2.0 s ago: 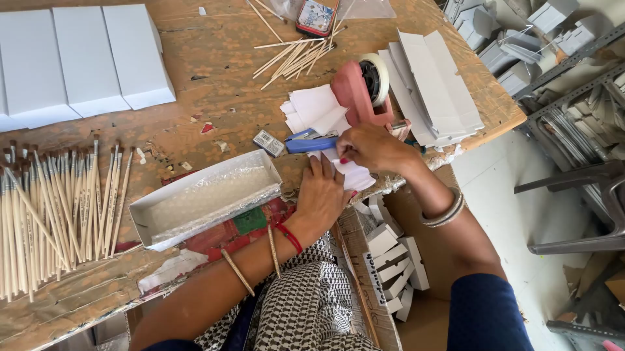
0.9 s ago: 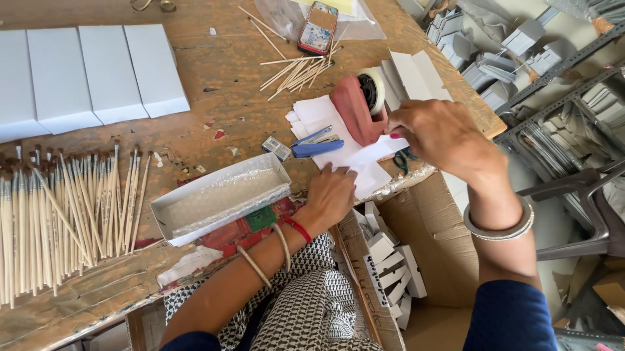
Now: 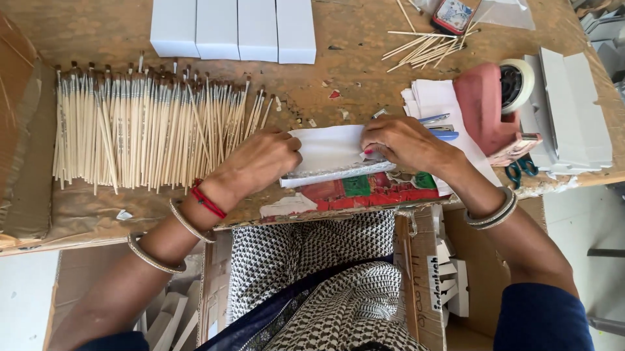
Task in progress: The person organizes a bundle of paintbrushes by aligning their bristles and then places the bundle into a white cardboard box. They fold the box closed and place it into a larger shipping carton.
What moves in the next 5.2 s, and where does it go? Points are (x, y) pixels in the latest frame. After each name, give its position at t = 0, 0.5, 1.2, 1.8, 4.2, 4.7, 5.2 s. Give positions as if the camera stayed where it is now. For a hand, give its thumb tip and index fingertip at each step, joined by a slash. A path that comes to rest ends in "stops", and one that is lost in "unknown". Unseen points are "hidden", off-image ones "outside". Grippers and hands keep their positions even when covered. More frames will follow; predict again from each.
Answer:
white paper liner sheet: (329, 148) (331, 158) (364, 154) (359, 151) hidden hidden (361, 133)
open white cardboard box: (332, 168) (328, 169) (357, 157) (354, 156) hidden hidden (385, 135)
small blue staple box: (379, 124) (379, 124) (379, 124) (374, 101) hidden hidden (400, 127)
left hand: (273, 145)/(274, 159) (290, 182)/(300, 185) (315, 174)/(329, 152) (315, 175)/(327, 150) unknown
right hand: (372, 152)/(366, 147) (376, 159)/(360, 156) (406, 109)/(398, 103) (381, 109)/(370, 79) unknown

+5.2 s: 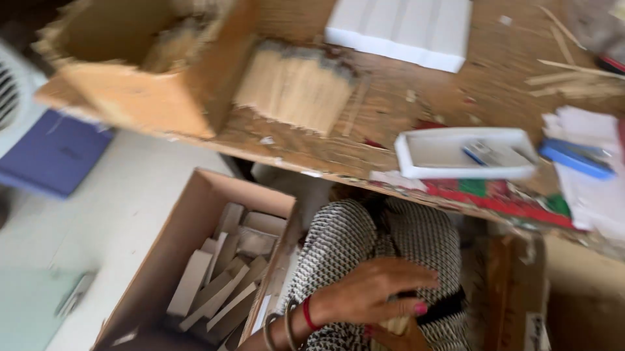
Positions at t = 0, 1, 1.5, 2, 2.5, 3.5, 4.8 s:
bundle of wooden paintbrushes: (395, 320) (433, 293) (419, 289) (421, 287) (418, 288) (421, 289) (409, 286)
left hand: (416, 304)/(427, 284) (409, 272)/(416, 267) (400, 277)/(401, 278) (394, 258)/(400, 261) (397, 264)/(401, 272) (408, 264)/(414, 271) (390, 255)/(394, 266)
right hand: (364, 345)/(363, 322) (410, 309)/(410, 294) (400, 304)/(402, 287) (401, 307)/(397, 291) (401, 304)/(396, 293) (405, 308)/(402, 295) (408, 303)/(405, 292)

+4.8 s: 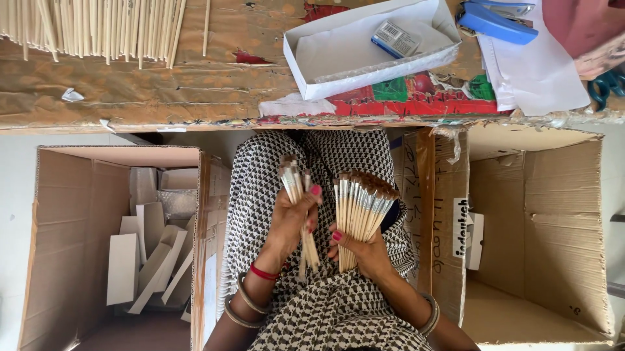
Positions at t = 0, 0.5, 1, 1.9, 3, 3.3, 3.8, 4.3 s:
bundle of wooden paintbrushes: (337, 214) (337, 212) (338, 212) (339, 210) (317, 203) (310, 200) (316, 203) (323, 201)
left hand: (312, 187)/(318, 197) (330, 191)/(331, 193) (338, 198)/(339, 198) (337, 194)/(334, 192) (336, 189)/(331, 179) (331, 186)/(326, 186) (339, 188)/(335, 182) (349, 197)/(347, 194)
right hand: (338, 232)/(336, 218) (337, 233)/(334, 220) (338, 233)/(335, 220) (341, 229)/(338, 217) (346, 229)/(337, 227) (346, 229)/(336, 220) (351, 228)/(339, 224) (343, 228)/(336, 220)

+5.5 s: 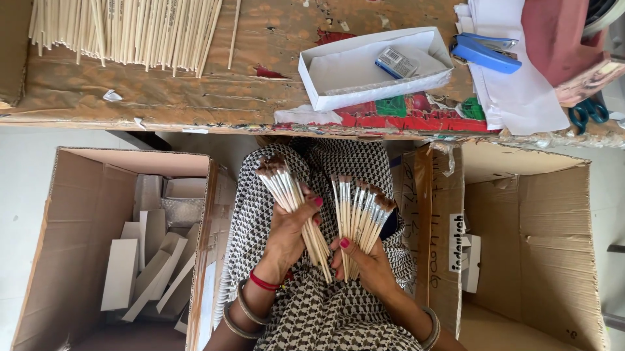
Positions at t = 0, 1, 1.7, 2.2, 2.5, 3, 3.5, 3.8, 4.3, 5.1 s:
small blue staple box: (396, 63) (396, 63) (396, 63) (396, 63) (396, 63) (396, 63) (396, 63) (396, 63) (396, 63) (401, 23)
bundle of wooden paintbrushes: (296, 210) (320, 212) (308, 211) (313, 215) (322, 221) (312, 221) (302, 220) (298, 252) (49, 40) outside
small bunch of wooden paintbrushes: (358, 222) (363, 228) (362, 231) (363, 226) (360, 229) (358, 229) (390, 214) (263, 20) hidden hidden
left hand: (318, 204)/(310, 193) (344, 214)/(340, 211) (336, 206)/(332, 194) (335, 209)/(331, 205) (345, 213)/(341, 206) (334, 209)/(331, 195) (324, 217)/(305, 206) (324, 259)/(317, 243) (170, 34)/(140, 17) (370, 25)/(403, 9)
right hand: (346, 241)/(338, 231) (347, 242)/(333, 242) (347, 249)/(334, 268) (348, 246)/(338, 263) (350, 248)/(342, 273) (350, 247)/(339, 275) (357, 224)/(343, 239) (253, 63)/(249, 51) outside outside

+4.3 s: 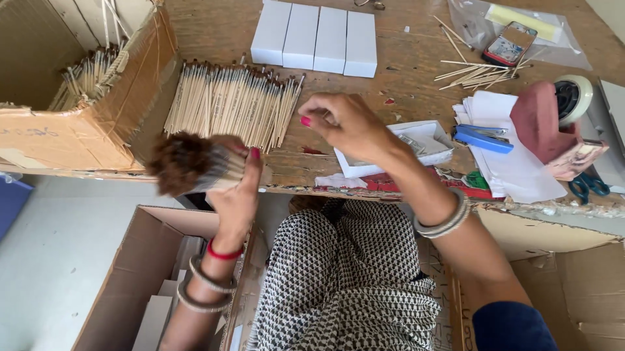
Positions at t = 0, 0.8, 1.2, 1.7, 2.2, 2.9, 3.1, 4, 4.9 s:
small blue staple box: (410, 145) (396, 147) (313, 119) (430, 137) (452, 146) (477, 157) stops
bundle of wooden paintbrushes: (203, 168) (428, 107) (374, 145) (373, 160) stops
bundle of wooden paintbrushes: hidden hidden hidden hidden (274, 122) (271, 65) (265, 98) (388, 313) (387, 290)
left hand: (257, 160)/(243, 153) (377, 147)/(398, 137) (316, 130)/(313, 100) (306, 135)/(297, 116) (299, 126)/(255, 113) (264, 81)/(252, 58) (292, 111)/(287, 94) (394, 268)/(406, 261) (370, 282)/(371, 282)
right hand: (313, 129)/(306, 123) (406, 118)/(410, 112) (387, 152)/(383, 130) (440, 142)/(436, 131) (489, 148)/(492, 139) (456, 229)/(458, 219) (442, 232)/(442, 224) (366, 328)/(368, 302) (372, 306)/(372, 291)

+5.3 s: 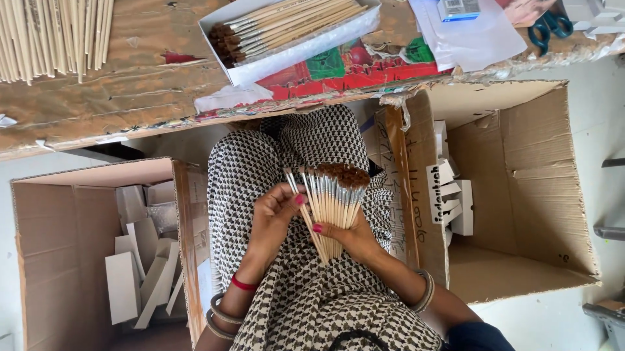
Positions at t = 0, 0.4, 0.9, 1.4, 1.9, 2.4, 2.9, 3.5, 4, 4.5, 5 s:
left hand: (303, 199)/(307, 196) (308, 188)/(315, 191) (296, 180)/(306, 182) (301, 184)/(309, 186) (314, 189)/(319, 190) (274, 179)/(285, 187) (306, 190)/(308, 203) (314, 192)/(316, 195) (310, 189)/(310, 190) (319, 189)/(316, 192) (318, 189)/(316, 185)
right hand: (319, 226)/(322, 207) (321, 225)/(320, 209) (321, 224)/(321, 208) (323, 224)/(321, 211) (318, 227)/(314, 213) (322, 223)/(322, 211) (318, 226)/(318, 215) stops

